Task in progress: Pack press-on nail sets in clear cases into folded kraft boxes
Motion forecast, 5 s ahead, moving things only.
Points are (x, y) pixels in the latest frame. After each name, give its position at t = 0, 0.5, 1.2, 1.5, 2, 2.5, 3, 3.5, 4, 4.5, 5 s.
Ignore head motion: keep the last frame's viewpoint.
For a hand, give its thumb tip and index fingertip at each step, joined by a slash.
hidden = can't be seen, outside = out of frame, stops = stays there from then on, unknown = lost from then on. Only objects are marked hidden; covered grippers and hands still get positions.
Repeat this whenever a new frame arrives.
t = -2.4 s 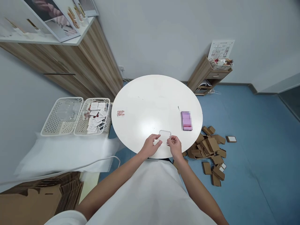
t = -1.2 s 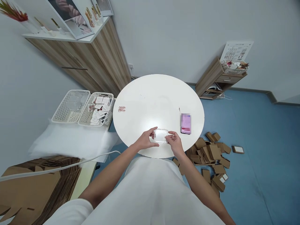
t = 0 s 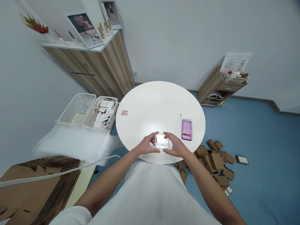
clear plastic case: (162, 141) (163, 140) (164, 137) (164, 136) (164, 137) (164, 135) (164, 135) (161, 136) stops
left hand: (160, 152)/(160, 133) (161, 150)/(160, 134) (162, 147)/(162, 130) (162, 145)/(162, 129) (163, 146)/(162, 130) (159, 137)/(159, 133) (158, 141)/(157, 138) (157, 142)/(155, 139) (156, 141)/(155, 138) (156, 141)/(156, 138) (154, 142)/(152, 138)
right hand: (165, 151)/(164, 139) (165, 149)/(164, 138) (166, 146)/(166, 136) (166, 144)/(166, 135) (165, 144)/(166, 135) (166, 142)/(166, 132) (169, 124)/(169, 122) (171, 134)/(170, 130) (165, 142)/(163, 138) (165, 144)/(164, 139) (166, 145)/(167, 136)

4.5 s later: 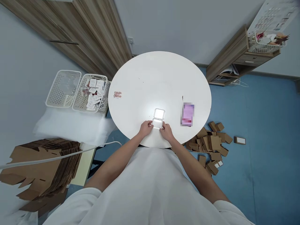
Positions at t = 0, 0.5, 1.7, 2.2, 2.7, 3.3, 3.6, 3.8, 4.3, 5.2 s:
card of pink press-on nails: (118, 94) (118, 94) (119, 96) (118, 95) (122, 98) (152, 122) (157, 125) stops
left hand: (153, 126)/(153, 123) (150, 127)/(148, 123) (115, 98)/(117, 93) (115, 98)/(116, 92) (118, 102)/(119, 93) (148, 127)/(151, 116) (153, 130)/(155, 120) (153, 130)/(155, 120) (153, 130)/(156, 121) (150, 125)/(150, 121)
right hand: (161, 129)/(161, 124) (163, 131)/(164, 122) (121, 100)/(123, 92) (121, 99)/(122, 92) (125, 103)/(126, 92) (155, 128)/(157, 117) (160, 130)/(162, 120) (160, 130)/(162, 120) (160, 130)/(161, 121) (165, 128)/(166, 121)

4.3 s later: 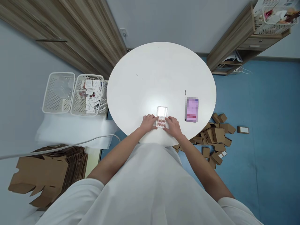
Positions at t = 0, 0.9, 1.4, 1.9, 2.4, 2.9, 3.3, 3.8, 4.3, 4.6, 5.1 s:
clear plastic case: (162, 117) (162, 117) (161, 120) (162, 123) (166, 125) (165, 124) (164, 126) (165, 126) (164, 126) (166, 124) (166, 123)
card of pink press-on nails: (161, 123) (161, 123) (161, 124) (162, 127) (165, 129) (165, 129) (164, 128) (165, 127) (164, 126) stops
left hand: (157, 129)/(159, 119) (154, 124)/(154, 119) (157, 126)/(160, 122) (157, 127)/(156, 124) (159, 128)/(158, 124) (159, 127)/(158, 124) (158, 125)/(159, 122) (158, 126)/(161, 122) (161, 129)/(158, 121) (161, 130)/(160, 129) (160, 131)/(158, 123)
right hand: (164, 128)/(165, 118) (170, 126)/(170, 118) (167, 126)/(165, 120) (168, 131)/(168, 122) (173, 118)/(171, 116) (174, 119)/(172, 115) (173, 124)/(170, 119) (173, 127)/(171, 120) (171, 128)/(170, 123) (171, 129)/(172, 124) (171, 128)/(173, 122)

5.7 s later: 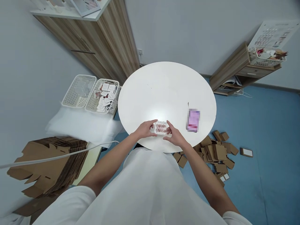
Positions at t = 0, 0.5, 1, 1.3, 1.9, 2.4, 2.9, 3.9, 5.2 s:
clear plastic case: (161, 128) (138, 116) (126, 102) stops
card of pink press-on nails: (161, 128) (138, 116) (126, 102) (126, 100) stops
white foam wrap sheet: (83, 126) (83, 126) (83, 126) (83, 126) (83, 126) (83, 126) (83, 126) (83, 124) (70, 128)
left hand: (157, 137)/(158, 121) (135, 122)/(134, 111) (123, 107)/(124, 101) (124, 106)/(125, 99) (124, 108)/(121, 99) (120, 120)/(121, 115) (111, 141)/(110, 137) (95, 144)/(96, 141) (67, 137)/(71, 137)
right hand: (164, 138)/(167, 121) (142, 123)/(143, 111) (130, 108)/(131, 98) (130, 106)/(132, 96) (128, 111)/(135, 99) (136, 123)/(139, 114) (126, 134)/(125, 130) (97, 141)/(93, 141) (74, 138)/(74, 137)

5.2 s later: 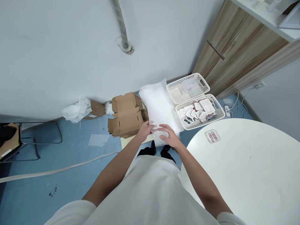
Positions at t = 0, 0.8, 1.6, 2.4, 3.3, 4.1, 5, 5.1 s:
clear plastic case: (213, 136) (213, 136) (213, 136) (213, 136) (213, 136) (215, 137) (225, 215) (224, 217)
card of pink press-on nails: (213, 136) (213, 136) (213, 136) (213, 136) (213, 136) (213, 136) (218, 205) (216, 206)
white foam wrap sheet: (158, 112) (163, 123) (209, 181) (219, 184) stops
left hand: (156, 124)/(155, 122) (154, 138)/(152, 131) (201, 189)/(200, 167) (199, 186)/(206, 179) (205, 171)/(210, 162) (207, 133)/(209, 129) (215, 200)/(217, 193) (214, 201)/(215, 195)
right hand: (161, 134)/(160, 129) (176, 135)/(174, 127) outside/(231, 224) (220, 223)/(227, 217) (223, 205)/(224, 198) (212, 147)/(218, 142) outside/(219, 215) outside/(216, 215)

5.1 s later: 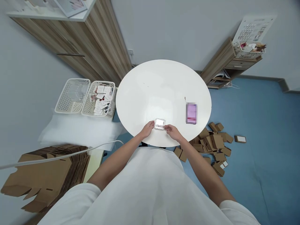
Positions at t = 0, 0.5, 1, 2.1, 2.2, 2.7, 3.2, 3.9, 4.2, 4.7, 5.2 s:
left hand: (154, 124)/(155, 121) (153, 133)/(154, 126) (152, 138)/(153, 135) (149, 127)/(150, 123) (149, 127)/(150, 122) (153, 132)/(157, 129) (154, 135)/(157, 130) (155, 135)/(157, 132) (156, 130)/(157, 129) (154, 124)/(154, 122) (152, 123)/(154, 119)
right hand: (168, 132)/(164, 127) (164, 136)/(163, 132) (163, 137)/(162, 138) (169, 130)/(168, 128) (169, 130)/(169, 127) (170, 130)/(170, 128) (160, 135)/(160, 131) (161, 135)/(161, 132) (162, 132)/(161, 129) (164, 125)/(163, 123) (169, 124)/(168, 120)

